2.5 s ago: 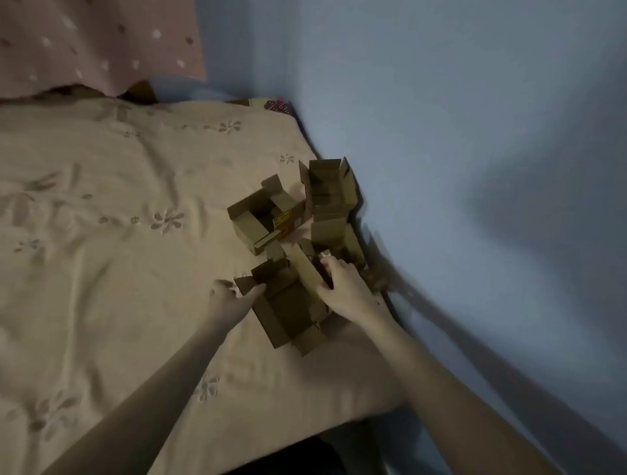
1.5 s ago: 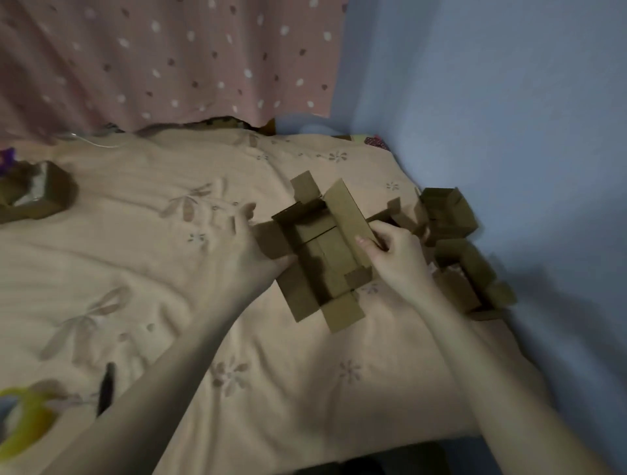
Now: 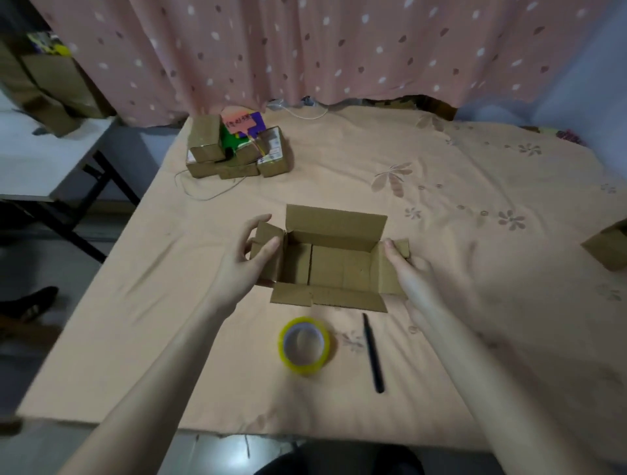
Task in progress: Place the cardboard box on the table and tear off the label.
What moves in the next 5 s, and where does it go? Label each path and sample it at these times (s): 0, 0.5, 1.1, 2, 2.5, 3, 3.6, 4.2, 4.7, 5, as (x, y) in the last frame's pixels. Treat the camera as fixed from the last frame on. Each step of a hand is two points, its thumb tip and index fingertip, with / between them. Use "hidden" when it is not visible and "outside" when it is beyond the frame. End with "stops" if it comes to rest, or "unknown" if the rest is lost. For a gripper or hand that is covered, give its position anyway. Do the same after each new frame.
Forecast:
small open cardboard box: (331, 262) (253, 296) (235, 293) (226, 293) (219, 293) stops
yellow tape roll: (305, 345) (305, 345) (305, 345) (314, 352) (307, 358) (283, 349) (315, 338) (296, 340) (270, 345) (278, 345)
white barcode label piece: hidden hidden hidden hidden (315, 299) (272, 275) (274, 320) (258, 321) (236, 333) (242, 324)
white printed label scrap: hidden hidden hidden hidden hidden hidden hidden (269, 298) (245, 310) (226, 294)
left hand: (276, 236)/(274, 218) (202, 290)/(198, 264) (215, 301)/(212, 277) (270, 315)/(280, 303) (313, 306)/(322, 300) (278, 270)/(272, 282) (283, 290)/(283, 301) (255, 285)/(265, 279) (241, 327)/(237, 322) (219, 285)/(230, 298)
right hand: (384, 240)/(377, 253) (311, 299)/(317, 275) (276, 313)/(283, 291) (332, 363)/(336, 325) (320, 346)/(307, 325) (295, 324)/(281, 307) (294, 340)/(298, 313) (284, 344)/(285, 317) (255, 355)/(266, 314) (268, 350)/(272, 318)

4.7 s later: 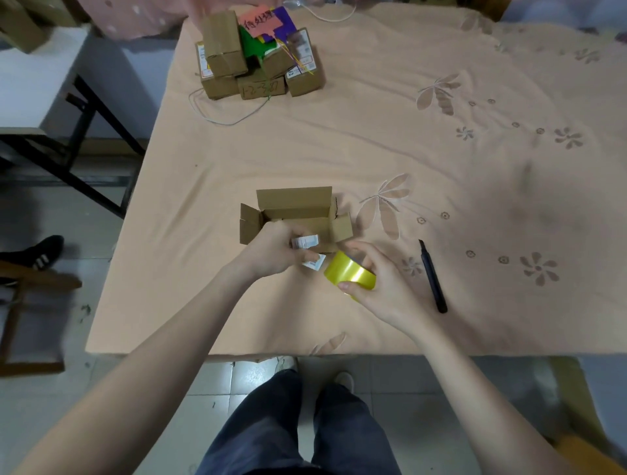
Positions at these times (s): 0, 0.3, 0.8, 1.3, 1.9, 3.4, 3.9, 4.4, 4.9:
yellow tape roll: (351, 271) (361, 271) (371, 274) (354, 287) (359, 300) (379, 283) stops
black utility knife: (433, 277) (433, 277) (433, 277) (433, 277) (433, 277) (428, 268) (388, 266) (382, 257) (382, 256)
white barcode label piece: (315, 261) (321, 252) (344, 263) (340, 259) (336, 255) (374, 239) (378, 238) (373, 237) (373, 242)
white printed label scrap: (307, 241) (286, 225) (296, 257) (304, 301) stops
left hand: (316, 256)/(310, 251) (289, 213)/(302, 227) (310, 263)/(321, 257) (320, 273)/(326, 272) (325, 240)/(329, 245) (374, 227)/(379, 230) (374, 229)/(380, 233) (366, 230)/(368, 233) (374, 265)/(376, 235)
right hand: (339, 282)/(344, 241) (353, 277)/(354, 244) (359, 280)/(363, 251) (346, 299)/(347, 265) (345, 293)/(360, 266) (418, 270)/(424, 270) (391, 266)/(391, 265) (396, 265)/(391, 256) (394, 261)/(388, 251)

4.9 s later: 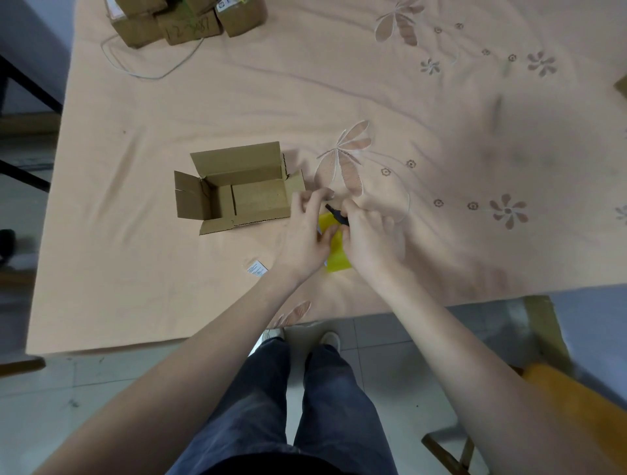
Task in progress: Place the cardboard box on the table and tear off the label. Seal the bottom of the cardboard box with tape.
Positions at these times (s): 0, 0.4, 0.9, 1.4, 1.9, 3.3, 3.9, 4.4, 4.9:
yellow tape roll: (335, 242) (335, 243) (337, 246) (354, 243) (318, 254) (251, 272) (233, 274) (231, 266) (232, 266)
black utility knife: (338, 215) (346, 215) (365, 218) (381, 222) (340, 228) (267, 242) (256, 228) stops
white barcode label piece: (326, 201) (326, 205) (324, 204) (297, 192) (259, 266) hidden hidden hidden hidden
left hand: (331, 226)/(330, 193) (335, 233)/(327, 201) (329, 211)/(315, 196) (283, 186)/(285, 181) (255, 258)/(252, 255) (229, 235)/(236, 239) (215, 197)/(222, 201) (226, 193)/(232, 201) (235, 200)/(228, 190)
right hand: (351, 220)/(345, 209) (350, 220)/(351, 204) (332, 218)/(353, 221) (348, 231)/(362, 225) (311, 241)/(334, 234) (241, 271)/(260, 254) (227, 226)/(254, 246) (228, 225)/(248, 241) (222, 229)/(246, 234)

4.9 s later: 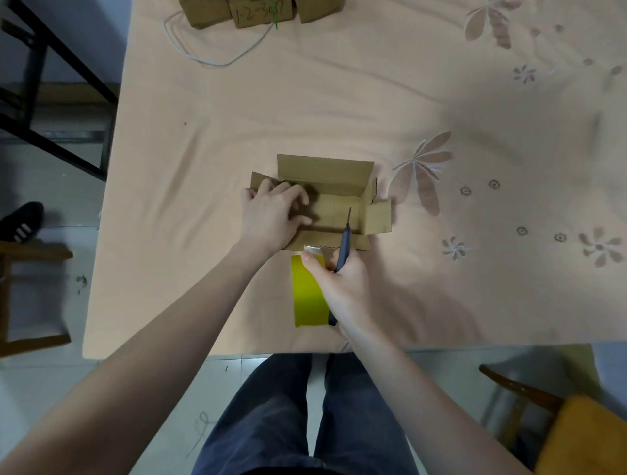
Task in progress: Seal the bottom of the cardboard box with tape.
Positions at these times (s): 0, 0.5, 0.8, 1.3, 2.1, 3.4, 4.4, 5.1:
small open cardboard box: (321, 203) (326, 203) (337, 206) (346, 207) (348, 197) (367, 195) (375, 203) (373, 201)
yellow tape roll: (311, 290) (326, 290) (337, 282) (343, 282) (351, 264) (369, 264) stops
black utility knife: (344, 251) (357, 253) (369, 244) (376, 236) (383, 254) (396, 240) (402, 245) (383, 235)
left hand: (310, 213)/(302, 201) (304, 245)/(328, 226) (315, 238)/(334, 225) (329, 244)/(340, 253) (345, 217)/(343, 223) (367, 212)/(352, 214) (373, 212)/(363, 218) (372, 209)/(360, 216)
right hand: (304, 249)/(324, 255) (317, 250)/(341, 258) (328, 243)/(352, 253) (335, 237)/(356, 244) (343, 263)/(360, 256) (360, 247)/(375, 231) (409, 237)/(426, 245) (384, 226)/(399, 235)

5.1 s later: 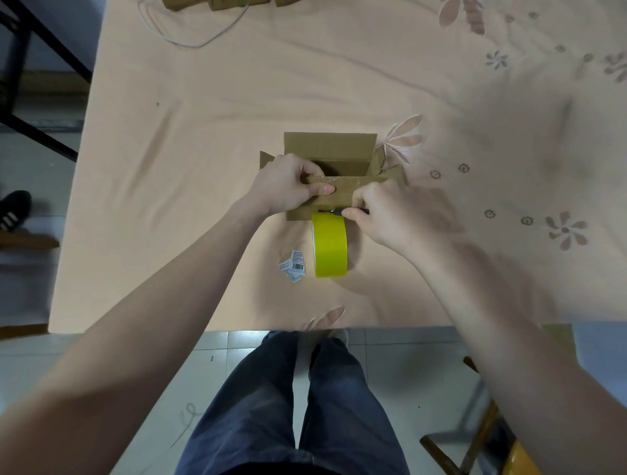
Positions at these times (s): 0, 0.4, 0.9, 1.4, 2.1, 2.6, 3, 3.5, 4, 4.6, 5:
small open cardboard box: (331, 176) (325, 176) (326, 166) (325, 170) (312, 174) (315, 174) (315, 172) (318, 163) stops
yellow tape roll: (330, 245) (330, 245) (333, 242) (333, 246) (348, 243) (357, 245) (385, 240) (385, 230) (387, 236) (372, 238) (379, 265)
black utility knife: (343, 212) (393, 207) (361, 221) (361, 225) (377, 227) (388, 225) (420, 223) (421, 222) (413, 226) (398, 213) (414, 229)
left hand: (334, 186)/(323, 193) (323, 180)/(316, 185) (317, 203)/(309, 192) (330, 209)/(301, 185) (320, 191)/(303, 201) (301, 185)/(320, 183) (283, 181)/(312, 176) (387, 219)/(385, 194) (375, 201)/(378, 202) (335, 197)/(347, 199) (359, 200)/(360, 193)
right hand: (344, 202)/(359, 211) (375, 202)/(393, 223) (323, 222)/(347, 221) (323, 229)/(346, 221) (338, 234)/(360, 231) (349, 236)/(369, 228) (378, 234)/(395, 222) (375, 237)/(404, 227) (374, 245)/(392, 207) (356, 236)/(383, 207) (371, 235)/(400, 246)

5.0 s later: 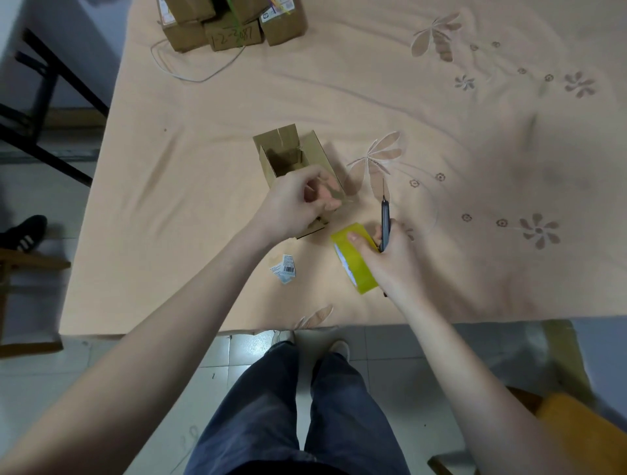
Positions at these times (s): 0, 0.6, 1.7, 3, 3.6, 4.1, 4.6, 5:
small open cardboard box: (296, 168) (296, 168) (310, 179) stops
yellow tape roll: (356, 259) (351, 270) (332, 278) (319, 269) (318, 272) (320, 268) (320, 265) (322, 263)
black utility knife: (385, 225) (372, 219) (359, 245) (345, 240) (347, 242) (347, 240) stops
left hand: (335, 201)/(335, 194) (313, 201)/(314, 206) (301, 210)/(313, 217) (308, 203)/(309, 207) (267, 227)/(314, 217) (285, 252)/(309, 215) (293, 231)/(310, 209) (296, 228)/(300, 185)
right hand: (348, 233)/(374, 240) (338, 230)/(364, 232) (325, 241)/(347, 251) (310, 235)/(332, 235) (310, 242)/(332, 240) (311, 238)/(331, 239) stops

